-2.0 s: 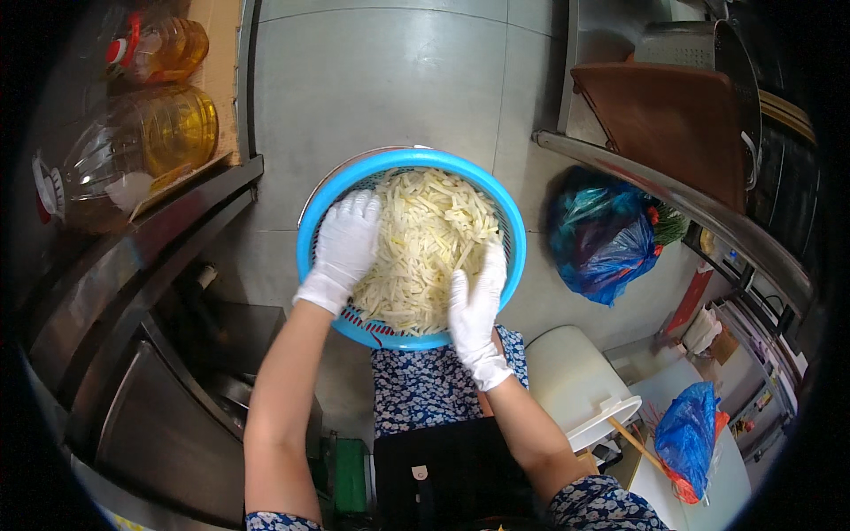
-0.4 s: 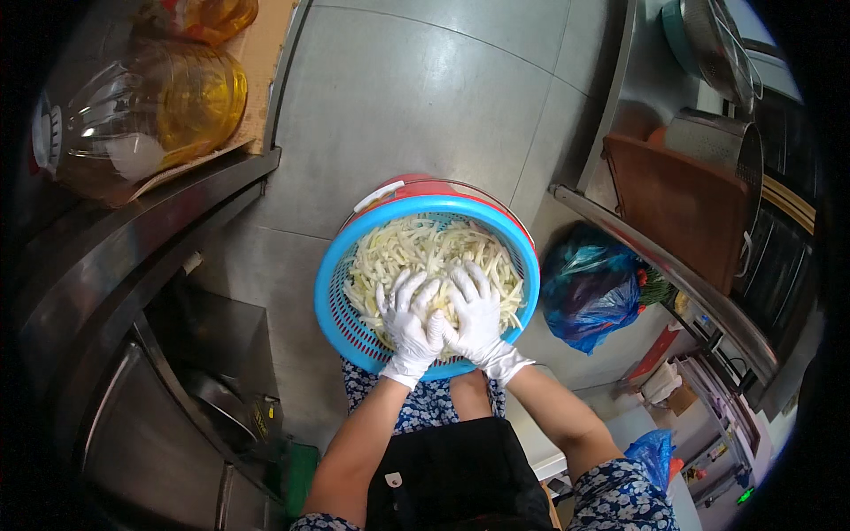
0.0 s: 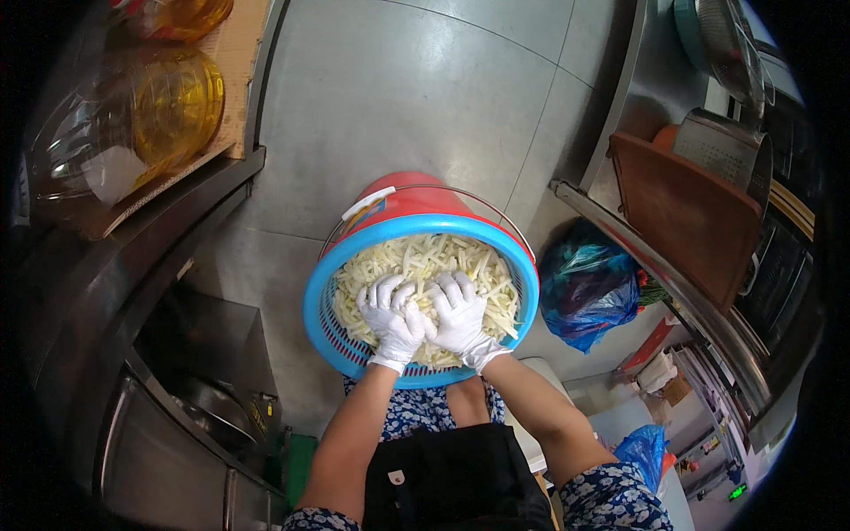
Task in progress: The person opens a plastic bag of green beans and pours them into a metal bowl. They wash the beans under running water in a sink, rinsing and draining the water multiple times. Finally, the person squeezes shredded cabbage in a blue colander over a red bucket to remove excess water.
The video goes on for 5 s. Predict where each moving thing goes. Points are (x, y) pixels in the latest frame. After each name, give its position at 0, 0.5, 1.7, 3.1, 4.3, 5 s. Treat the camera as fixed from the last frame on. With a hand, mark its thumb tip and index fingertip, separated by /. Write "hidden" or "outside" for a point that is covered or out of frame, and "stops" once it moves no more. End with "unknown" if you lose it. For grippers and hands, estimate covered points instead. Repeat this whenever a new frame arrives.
shredded cabbage: (426, 289) (425, 297) (424, 303) (422, 300) (410, 285) (413, 301)
blue plastic colander: (421, 301) (420, 305) (420, 305) (420, 300) (403, 290) (410, 299)
red plastic bucket: (422, 236) (420, 231) (419, 232) (421, 233) (421, 263) (419, 238)
left hand: (414, 298)/(412, 286) (408, 287)/(403, 278) (405, 277)/(395, 268) (402, 263)/(391, 257) (362, 327)/(346, 297) (410, 249)/(407, 225)
right hand: (420, 313)/(429, 285) (417, 305)/(425, 278) (413, 291)/(424, 270) (411, 272)/(423, 256) (454, 231)/(440, 218) (420, 259)/(422, 234)

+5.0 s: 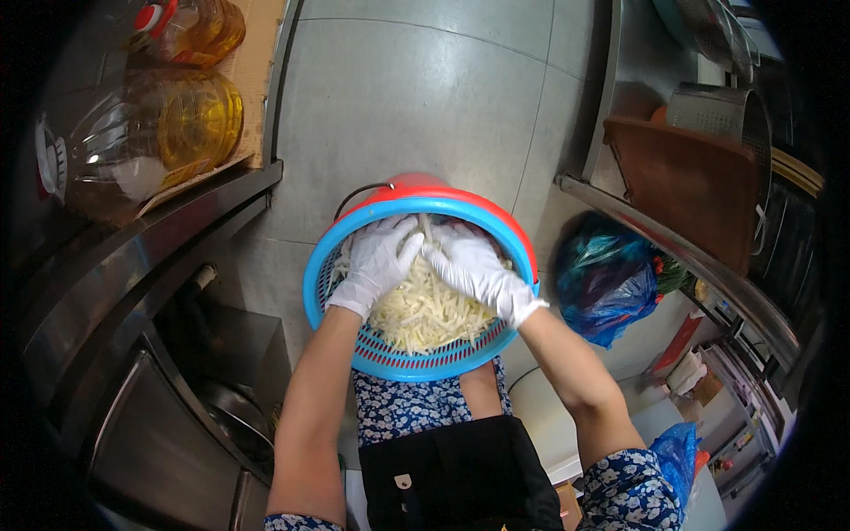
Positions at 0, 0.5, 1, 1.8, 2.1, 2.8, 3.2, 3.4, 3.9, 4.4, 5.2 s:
left hand: (416, 240)/(413, 220) (426, 303)/(420, 277) (416, 288)/(413, 267) (410, 274)/(403, 261) (407, 272)/(402, 259) (404, 263)/(396, 259) (405, 260)/(397, 258) (403, 260)/(397, 254) (403, 257)/(398, 252) (403, 246)/(394, 243) (393, 238)/(387, 231)
right hand: (427, 250)/(429, 228) (428, 312)/(432, 281) (428, 299)/(430, 281) (419, 287)/(427, 271) (419, 282)/(427, 268) (417, 276)/(425, 262) (415, 272)/(429, 264) (415, 270)/(427, 261) (417, 265)/(425, 245) (416, 256)/(424, 246) (398, 245)/(423, 229)

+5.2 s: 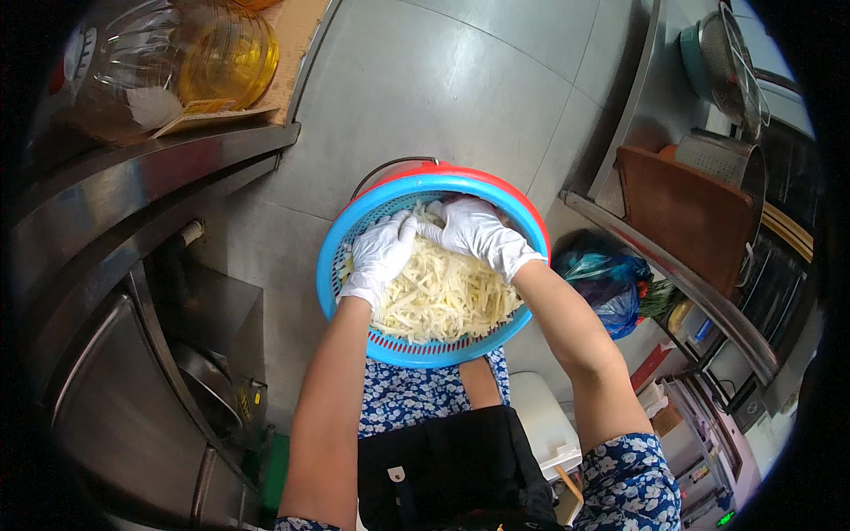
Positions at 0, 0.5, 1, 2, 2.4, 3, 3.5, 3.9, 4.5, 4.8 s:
shredded cabbage: (433, 281) (435, 268) (432, 281) (430, 292) stops
blue plastic colander: (432, 271) (432, 275) (430, 287) (429, 291) stops
left hand: (411, 219)/(402, 213) (438, 277)/(427, 252) (423, 263)/(417, 245) (413, 248)/(406, 236) (409, 244)/(402, 234) (410, 241)/(401, 229) (409, 240)/(400, 228) (410, 239)/(402, 231) (412, 242)/(402, 237) (412, 238)/(403, 239)
right hand: (417, 226)/(439, 216) (445, 289)/(455, 256) (439, 272)/(444, 252) (431, 261)/(439, 247) (431, 253)/(437, 232) (426, 260)/(428, 233) (426, 255)/(429, 237) (426, 248)/(429, 239) (422, 239)/(425, 232) (421, 237)/(426, 228)

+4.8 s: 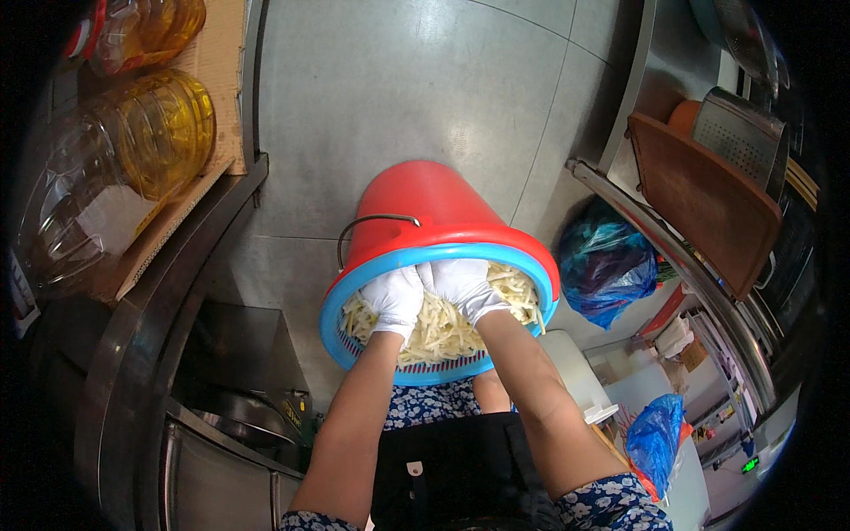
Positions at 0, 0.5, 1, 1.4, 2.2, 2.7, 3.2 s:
shredded cabbage: (438, 316) (439, 315) (437, 315) (436, 314) (444, 293) stops
blue plastic colander: (437, 313) (438, 314) (436, 312) (435, 313) (435, 298) (430, 291) (439, 294)
red plastic bucket: (430, 232) (431, 232) (430, 232) (429, 231) (445, 258) (445, 260) (437, 259)
left hand: (410, 256)/(402, 255) (409, 253)/(397, 248) (410, 254)/(397, 247) (407, 251)/(394, 253) (393, 254)/(380, 237) (438, 236)/(437, 211) (392, 257)/(382, 233)
right hand: (418, 260)/(422, 245) (416, 257)/(419, 242) (413, 255)/(416, 241) (413, 257)/(416, 240) (421, 281)/(431, 246) (504, 307)/(502, 287) (504, 236)/(482, 226)

